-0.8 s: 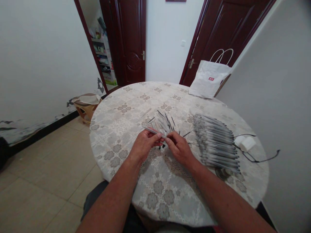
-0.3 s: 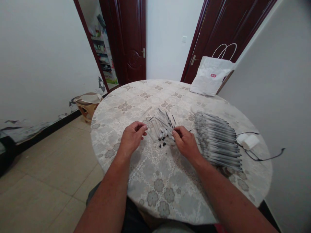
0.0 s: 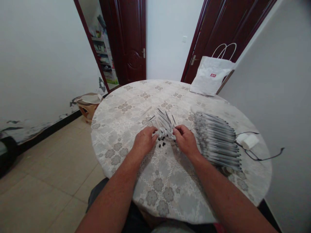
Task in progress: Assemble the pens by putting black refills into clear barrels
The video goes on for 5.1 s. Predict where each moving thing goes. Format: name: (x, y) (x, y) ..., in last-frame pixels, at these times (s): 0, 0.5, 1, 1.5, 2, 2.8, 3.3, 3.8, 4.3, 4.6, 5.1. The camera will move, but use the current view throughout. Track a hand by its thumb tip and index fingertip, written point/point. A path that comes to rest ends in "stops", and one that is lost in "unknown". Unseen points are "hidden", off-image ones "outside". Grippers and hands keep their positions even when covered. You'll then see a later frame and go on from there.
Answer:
clear pen barrel: (155, 134) (159, 134) (146, 127) (143, 125) (143, 125) (151, 130) (152, 130) (159, 132) (210, 142) (216, 143) (215, 145)
black pen refill: hidden hidden (167, 129) (163, 127) (159, 128) (155, 132) hidden hidden hidden hidden hidden
left hand: (157, 136)/(159, 132) (160, 139)/(161, 135) (149, 126)/(148, 124) (144, 123)/(142, 121) (143, 124)/(144, 122) (144, 124)/(145, 122) (146, 124)/(146, 123) (157, 127)/(157, 125) (154, 127)/(153, 126) stops
right hand: (175, 130)/(174, 131) (176, 129)/(175, 131) (171, 133)/(171, 133) (172, 133)/(171, 131) (171, 134)/(170, 132) (165, 140)/(163, 136) (164, 139)/(162, 139) (165, 138)/(162, 137) (218, 145)/(214, 144) (225, 147)/(221, 146) (225, 150)/(221, 149)

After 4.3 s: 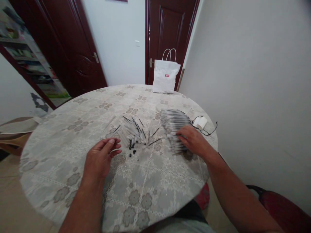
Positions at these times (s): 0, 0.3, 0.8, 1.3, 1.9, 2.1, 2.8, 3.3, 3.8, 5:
clear pen barrel: (173, 136) (179, 134) (179, 137) hidden hidden hidden hidden hidden hidden hidden
clear pen barrel: hidden hidden hidden hidden hidden (139, 142) (126, 145) (110, 143) (110, 144) (115, 144)
black pen refill: (155, 142) (155, 142) (155, 142) (155, 142) (155, 142) (155, 142) (155, 142) (155, 142) (146, 153) (137, 143)
left hand: (115, 140)/(116, 140) (115, 140)/(115, 140) (112, 140)/(113, 140) (111, 140)/(113, 141) (109, 141)/(112, 143) (111, 141)/(114, 143) (122, 143)/(126, 145) (114, 143)/(114, 143) stops
right hand: (179, 136)/(176, 136) (185, 135)/(183, 135) (186, 138)/(183, 138) (174, 138)/(173, 138) (140, 144)/(138, 141) (140, 146)/(137, 142) (132, 149)/(128, 147) (160, 141)/(157, 141) (154, 149)/(152, 151) (132, 146)/(131, 139)

